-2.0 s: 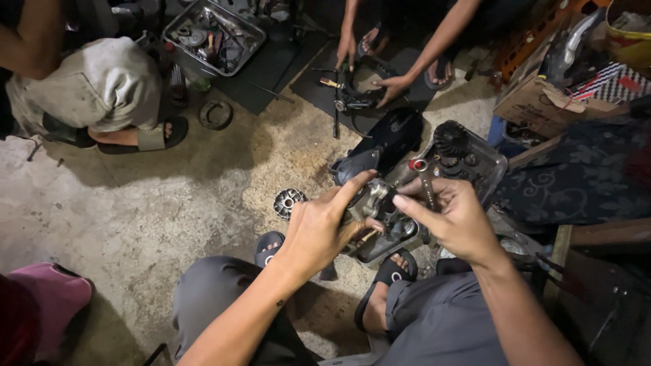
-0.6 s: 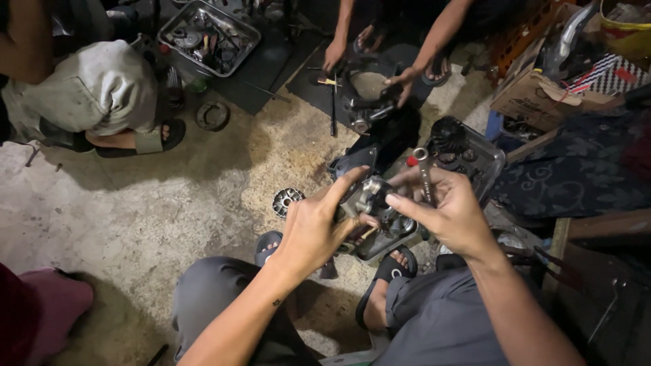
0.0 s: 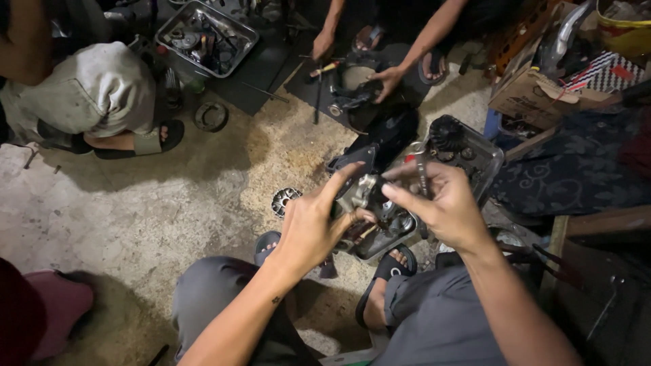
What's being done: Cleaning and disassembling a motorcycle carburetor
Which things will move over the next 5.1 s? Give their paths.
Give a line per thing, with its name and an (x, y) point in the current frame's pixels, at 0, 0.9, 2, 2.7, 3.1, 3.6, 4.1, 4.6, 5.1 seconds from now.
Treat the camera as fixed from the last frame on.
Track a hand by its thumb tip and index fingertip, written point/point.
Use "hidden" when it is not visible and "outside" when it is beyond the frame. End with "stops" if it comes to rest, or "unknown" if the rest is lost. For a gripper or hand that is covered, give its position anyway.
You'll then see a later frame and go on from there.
metal carburetor body with black fitting: (362, 195) (356, 190) (358, 187) (362, 156) (351, 153) (336, 159) (344, 155) (371, 154) (379, 170)
silver ring wrench: (422, 174) (416, 173) (420, 168) (420, 129) (403, 124) (390, 125) (396, 127) (435, 126) (423, 133)
left hand: (372, 215)/(361, 163) (373, 212)/(360, 161) (373, 208)/(360, 157) (359, 183)/(344, 136) (349, 181)/(330, 131) (334, 185)/(313, 140) (340, 181)/(320, 136) (364, 182)/(350, 136) (384, 196)/(369, 146)
right hand: (385, 193)/(387, 182) (386, 190)/(386, 182) (383, 190)/(384, 177) (402, 152)/(400, 145) (390, 140)/(386, 135) (369, 148)/(365, 140) (380, 143)/(379, 141) (407, 144)/(405, 137) (410, 167)/(408, 165)

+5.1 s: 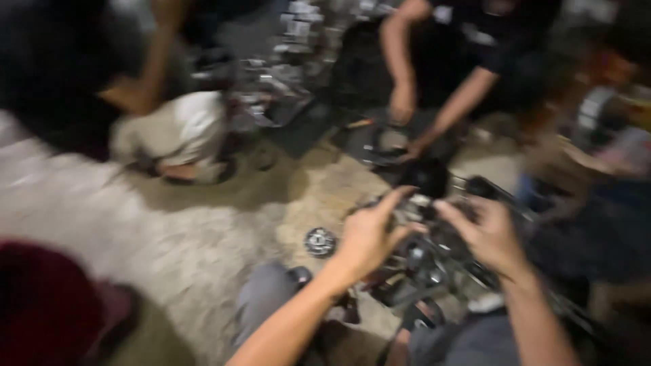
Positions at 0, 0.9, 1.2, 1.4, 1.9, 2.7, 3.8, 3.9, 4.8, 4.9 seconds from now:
metal carburetor body with black fitting: (415, 209) (379, 206) (366, 209) (367, 209) (379, 210) (388, 207) (385, 208) (384, 209) (390, 207) (392, 209)
silver ring wrench: (455, 182) (430, 191) (419, 187) (421, 190) (431, 194) (447, 196) (440, 196) (441, 194) (446, 195) (451, 197)
left hand: (420, 231)/(410, 186) (394, 227)/(379, 185) (383, 230)/(366, 186) (382, 229)/(365, 186) (394, 228)/(379, 186) (404, 228)/(389, 186) (402, 227)/(387, 188) (401, 227)/(387, 187) (409, 226)/(394, 186) (412, 228)/(397, 185)
right hand: (442, 211)/(440, 209) (405, 203)/(405, 199) (392, 203)/(393, 198) (391, 206)/(392, 200) (405, 206)/(405, 204) (412, 207)/(415, 201) (409, 208)/(413, 203) (408, 210)/(413, 200) (417, 205)/(420, 194) (423, 204)/(426, 203)

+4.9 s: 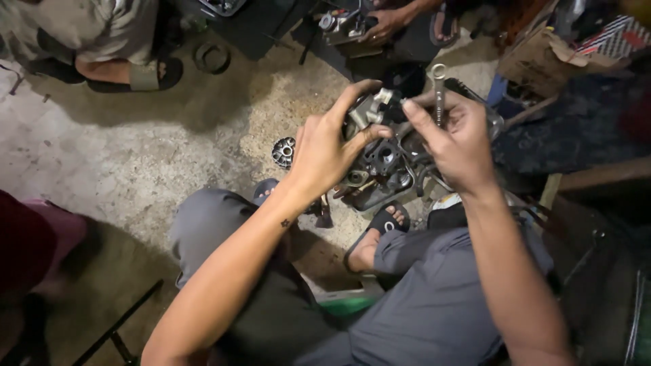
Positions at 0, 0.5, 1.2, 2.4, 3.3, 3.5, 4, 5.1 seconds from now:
metal carburetor body with black fitting: (372, 112) (372, 126) (326, 140) (276, 163) (311, 177) (312, 177) (312, 182) (316, 181)
silver ring wrench: (439, 97) (433, 113) (375, 128) hidden (326, 153) (324, 154) (327, 155) (336, 147)
left hand: (395, 131)/(380, 82) (388, 143)/(379, 103) (333, 150)/(323, 121) (235, 129)/(262, 138) (303, 146)/(308, 137) (303, 148)/(307, 136) (311, 149)/(316, 139) (318, 152)/(321, 144)
right hand: (408, 105)/(410, 105) (399, 116)/(404, 121) (351, 138)/(356, 131) (315, 187)/(326, 188) (329, 155)/(326, 152) (322, 158)/(319, 156) (328, 156)/(327, 157) (341, 149)/(337, 160)

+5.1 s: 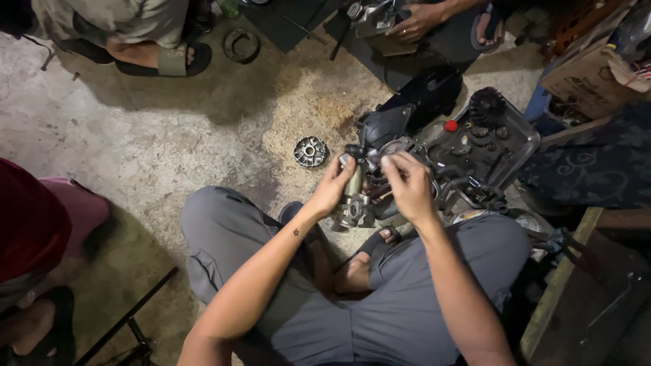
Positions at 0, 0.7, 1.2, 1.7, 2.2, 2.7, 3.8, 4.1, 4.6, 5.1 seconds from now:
metal carburetor body with black fitting: (354, 190) (352, 188) (355, 197) (351, 184) (343, 168) (356, 197) (358, 193) (362, 193) (356, 197) (357, 200)
silver ring wrench: (378, 158) (369, 169) (383, 166) (372, 160) (358, 170) (387, 170) (377, 166) stops
left hand: (361, 162)/(361, 153) (357, 163)/(353, 154) (366, 171)/(369, 167) (350, 157)/(349, 149) (349, 161)/(340, 147) (370, 174)/(372, 170) (361, 165)/(362, 165) (361, 168)/(363, 167) (344, 154)/(369, 168) (344, 154)/(369, 165)
right hand: (384, 160)/(378, 170) (366, 172)/(361, 166) (383, 169)/(383, 161) (374, 167)/(371, 159) (362, 174)/(360, 170) (385, 173)/(385, 167) (364, 168)/(368, 171) (367, 166)/(372, 166) (366, 171)/(368, 166) (361, 172)/(372, 171)

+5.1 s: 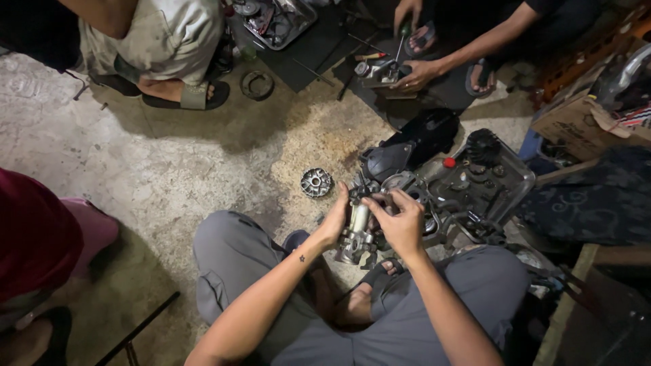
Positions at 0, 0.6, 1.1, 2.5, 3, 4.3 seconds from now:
left hand: (347, 183)/(370, 194) (340, 187)/(373, 209) (340, 188)/(372, 211) (345, 184)/(378, 191) (344, 186)/(376, 189) (348, 189)/(360, 181)
right hand: (363, 200)/(373, 200) (365, 202)/(373, 200) (368, 203)/(373, 200) (375, 202)/(379, 197) stops

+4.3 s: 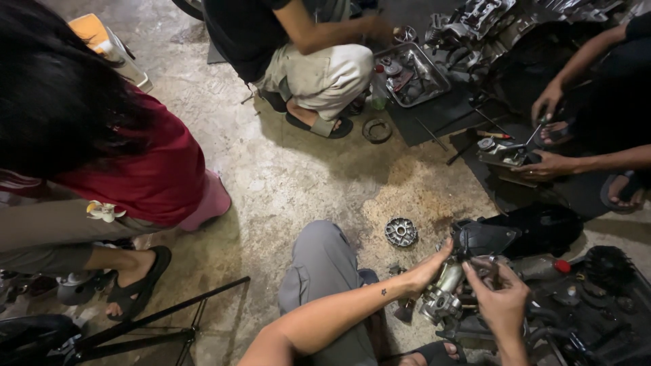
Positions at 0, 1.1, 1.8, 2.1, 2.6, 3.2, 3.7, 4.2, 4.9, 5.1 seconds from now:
metal carburetor body with black fitting: (446, 288) (445, 283) (438, 285) (438, 286) (438, 284) (436, 285) (434, 286) (437, 285) (445, 285) (457, 279)
silver ring wrench: (482, 263) (481, 263) (476, 261) (475, 262) (474, 259) (476, 259) (474, 262) (476, 262) (486, 257) (500, 250)
left hand: (446, 243)/(453, 242) (449, 241)/(461, 264) (444, 240)/(454, 257) (442, 240)/(457, 260) (444, 239)/(456, 259) (440, 240)/(454, 257) (438, 241)/(451, 259) (442, 240)/(454, 258) (448, 236)/(465, 264) (464, 222)/(484, 259)
right hand: (469, 269)/(474, 263) (462, 267)/(472, 263) (455, 266)/(466, 257) (455, 266)/(466, 259) (457, 267)/(465, 261) (457, 265)/(467, 260) (458, 264)/(467, 261) (459, 264)/(469, 262) (467, 262)/(480, 262) (482, 256)/(495, 254)

